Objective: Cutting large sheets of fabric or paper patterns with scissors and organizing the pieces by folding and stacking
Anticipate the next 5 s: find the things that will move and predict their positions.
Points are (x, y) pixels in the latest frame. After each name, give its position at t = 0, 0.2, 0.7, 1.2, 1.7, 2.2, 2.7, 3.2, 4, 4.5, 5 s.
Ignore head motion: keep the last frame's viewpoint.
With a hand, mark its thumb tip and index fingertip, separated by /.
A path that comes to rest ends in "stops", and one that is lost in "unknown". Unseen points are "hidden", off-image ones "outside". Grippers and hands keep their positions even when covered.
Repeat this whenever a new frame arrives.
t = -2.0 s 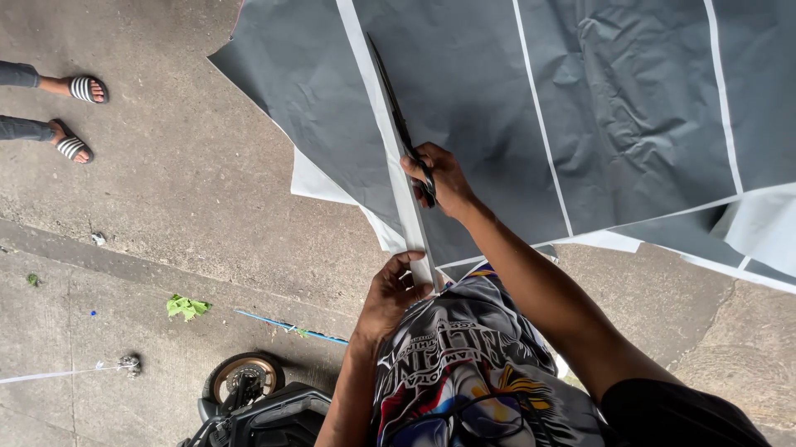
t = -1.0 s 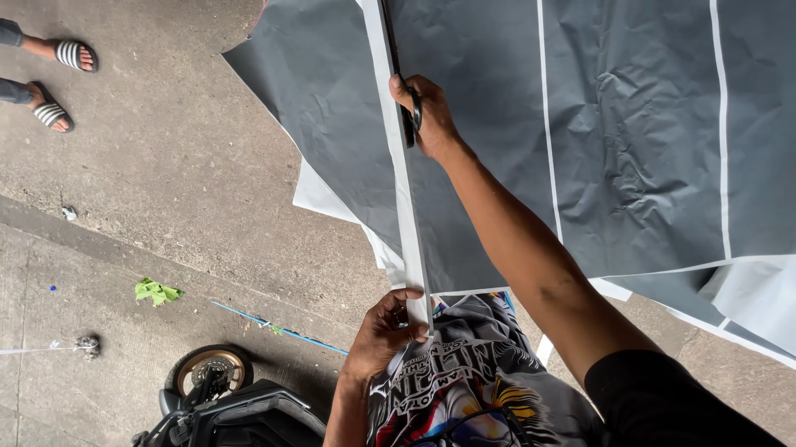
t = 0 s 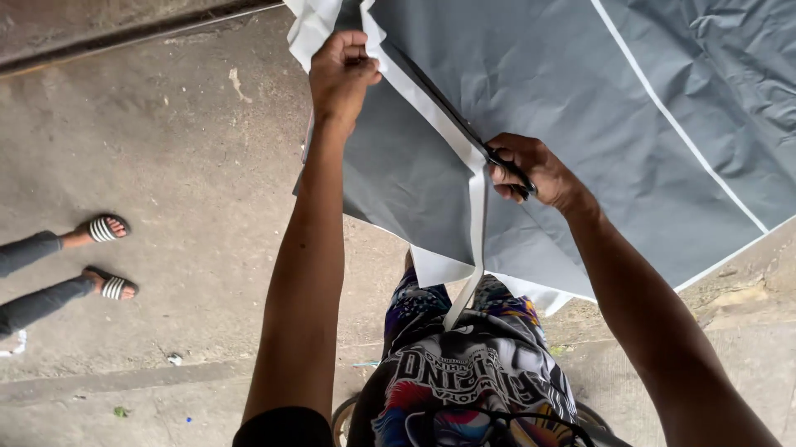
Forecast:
large black scissors: (470, 134) (465, 131) (411, 160) (341, 167) (375, 166) (379, 159) (397, 111) (447, 47) (454, 69) (457, 56) outside
gray sheet with white stripes: (634, 87) (640, 83) (648, 54) (601, 93) outside (652, 56) (675, 67) (686, 56) (692, 33) (668, 61) (647, 59)
long white paper strip: (473, 161) (470, 170) (391, 125) (438, 196) (414, 252) (419, 259) (434, 233) (388, 195) hidden hidden hidden
gray offcut strips: hidden hidden hidden hidden hidden hidden hidden (393, 104) (410, 95) (405, 128) (411, 82)
left hand: (376, 58)/(369, 37) (368, 63)/(362, 38) (363, 59)/(369, 30) (373, 98)/(379, 76) (384, 132)/(396, 114) (383, 134)/(395, 106) (372, 141)/(382, 111) (363, 166)/(373, 135) (403, 35)/(402, 18) (449, 20)/outside (429, 36)/outside
right hand: (489, 173)/(487, 163) (483, 172)/(485, 164) (409, 189)/(405, 196) (328, 185)/(318, 198) (359, 188)/(364, 208) (364, 169)/(363, 183) (380, 113)/(371, 141) (434, 41)/(420, 79) (441, 85)/(431, 105) (447, 81)/(434, 104) outside/(444, 26)

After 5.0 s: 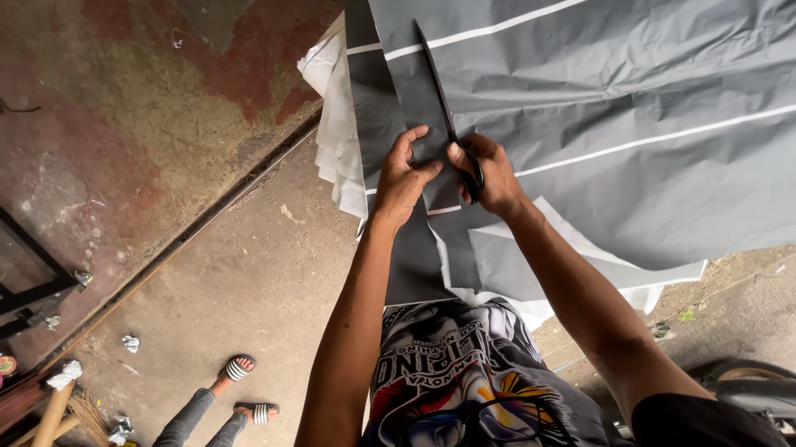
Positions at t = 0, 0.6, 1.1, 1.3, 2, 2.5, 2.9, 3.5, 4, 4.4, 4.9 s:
large black scissors: (453, 130) (410, 22) (533, 116) (610, 200) outside outside outside outside outside outside outside
gray sheet with white stripes: (622, 87) (613, 96) (632, 102) (632, 102) (632, 102) (632, 102) (624, 110) (607, 110) (609, 101) (621, 94) (640, 111)
gray offcut strips: (439, 192) (416, 145) (448, 325) (445, 348) (560, 415) (631, 394) (694, 294) (710, 264) (710, 273) (707, 293) (747, 338)
left hand: (440, 163)/(423, 127) (430, 198)/(420, 163) (454, 366)/(443, 351) (479, 394)/(466, 402) (588, 444)/outside (737, 396)/(720, 402) outside outside outside outside outside
right hand: (447, 143)/(451, 162) outside/(418, 27) (499, 110)/(516, 113) (589, 225)/(597, 220) (730, 417)/(733, 405) outside outside outside outside outside outside

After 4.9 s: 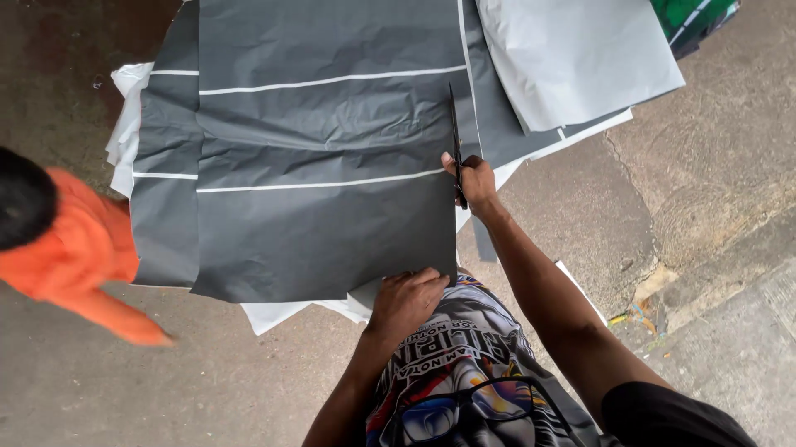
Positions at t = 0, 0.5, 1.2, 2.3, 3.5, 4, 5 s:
large black scissors: (458, 155) (453, 86) (433, 8) (480, 79) (444, 171) stops
gray sheet with white stripes: (330, 130) (325, 126) (293, 129) (292, 138) stops
gray offcut strips: (364, 296) (343, 314) (343, 352) (370, 179) (342, 224) (334, 200) (342, 229)
left hand: (440, 284)/(441, 284) (411, 315)/(429, 290) (404, 298)/(396, 284) (343, 200)/(345, 199) (252, 167)/(258, 193) (349, 194)/(321, 184) (289, 221)/(311, 191)
right hand: (439, 154)/(452, 173) (437, 84)/(452, 106) (420, 14)/(436, 33) (483, 115)/(501, 110) (384, 289)/(360, 267) (359, 225)/(325, 204) (356, 240)/(351, 221)

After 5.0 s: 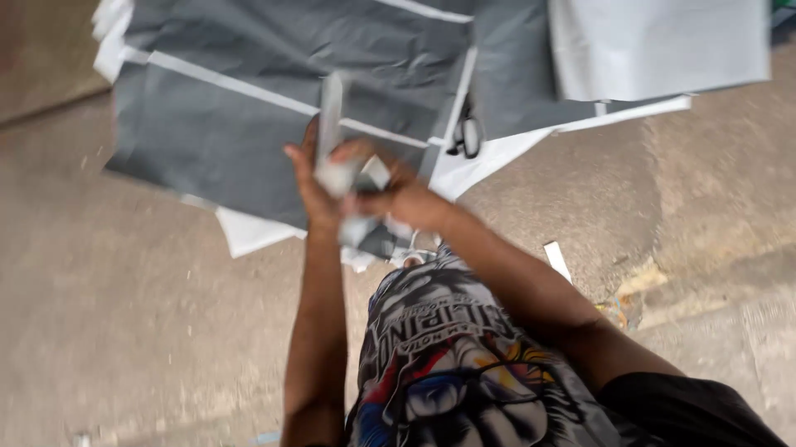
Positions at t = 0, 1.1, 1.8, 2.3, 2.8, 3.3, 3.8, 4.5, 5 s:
gray offcut strips: (345, 174) (415, 131) (282, 201) hidden hidden hidden hidden hidden hidden
gray sheet with two white stripes: (659, 47) (659, 47) (659, 47) (659, 47) (659, 47) (659, 47) (659, 47) outside hidden
left hand: (289, 152)/(319, 124) (408, 153)/(405, 102) (252, 191)/(243, 164) (280, 248)/(278, 218) (329, 395)/(328, 388) (363, 332)/(355, 325) (365, 236)/(372, 244) (329, 260)/(315, 266) (452, 66)/(416, 43)
right hand: (356, 190)/(355, 168) (410, 167)/(409, 140) (260, 241)/(223, 206) unknown

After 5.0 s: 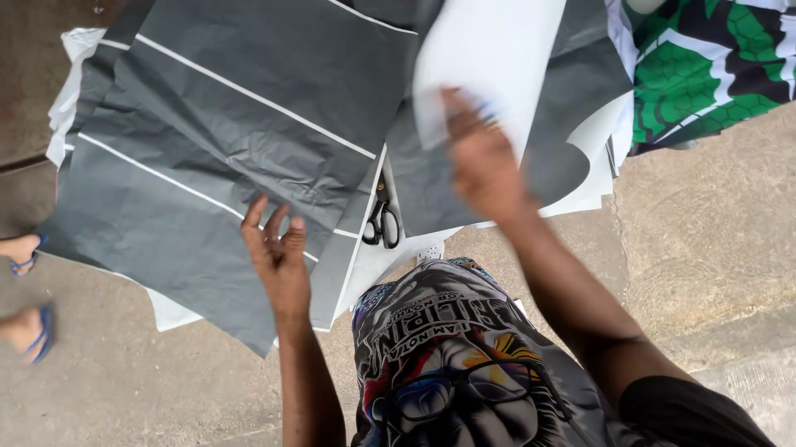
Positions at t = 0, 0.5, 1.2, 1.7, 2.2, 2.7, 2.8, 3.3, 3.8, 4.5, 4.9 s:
gray sheet with two white stripes: (491, 68) (302, 151) (263, 196) (231, 201) (254, 179) (205, 157) (208, 153) (212, 161) (190, 242) (111, 243) (271, 64)
gray sheet with one white stripe: (547, 137) (547, 137) (547, 137) (547, 137) (547, 137) (442, 103) (459, 105) (565, 101) (172, 202) (185, 254) (212, 226)
left hand: (296, 223)/(260, 205) (276, 255)/(255, 240) (271, 255)/(275, 262) (180, 331)/(179, 336) (247, 337)/(253, 339) (227, 338)/(227, 342) (227, 339)/(226, 340) (221, 340)/(211, 344) (241, 334)/(243, 339) (253, 320)/(247, 326) (245, 323)/(227, 334)
right hand: (468, 136)/(458, 130) (358, 246)/(358, 219) (303, 305)/(285, 259) (378, 148)/(377, 151) (435, 63)/(426, 60) (397, 216)/(418, 176) (420, 223)/(429, 190) (588, 146)/(570, 124) (291, 221)/(259, 213) (278, 333)/(261, 329) (356, 243)/(351, 213)

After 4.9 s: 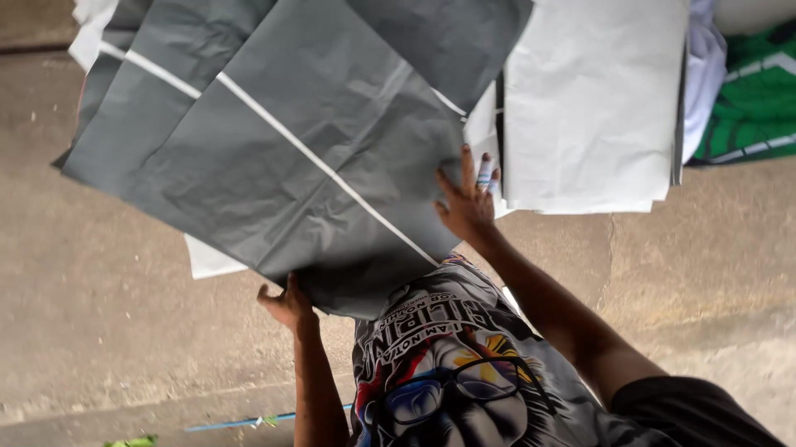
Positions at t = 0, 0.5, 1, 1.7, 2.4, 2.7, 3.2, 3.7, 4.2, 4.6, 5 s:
gray sheet with one white stripe: (317, 161) (308, 155) (288, 147) (422, 213) stops
gray sheet with two white stripes: (591, 106) (591, 106) (590, 118) (542, 71) (444, 114) (356, 127) (326, 126) (302, 112) (299, 112) (300, 91) (332, 87)
white-backed sheet: hidden hidden hidden (592, 88) (592, 88) (592, 88) (592, 88) (592, 88) (592, 88) (606, 98) (711, 103)
left hand: (291, 273)/(269, 282) (290, 265)/(268, 264) (259, 259)/(258, 267) (465, 127)/(451, 133) (182, 230)/(142, 217) (254, 312)/(235, 311) (311, 297)/(300, 307) (308, 297)/(281, 298) (323, 299)/(291, 302) (299, 288)/(270, 289) (355, 193)/(344, 179)
right hand: (432, 205)/(434, 173) (533, 143)/(544, 135) (625, 171)/(636, 177) (505, 159)/(506, 144) (668, 75)/(704, 80) (545, 75)/(570, 36) (447, 156)/(490, 95) (482, 110)/(495, 98) (550, 163)/(579, 146) (609, 196)/(623, 202) (701, 157)/(704, 161)

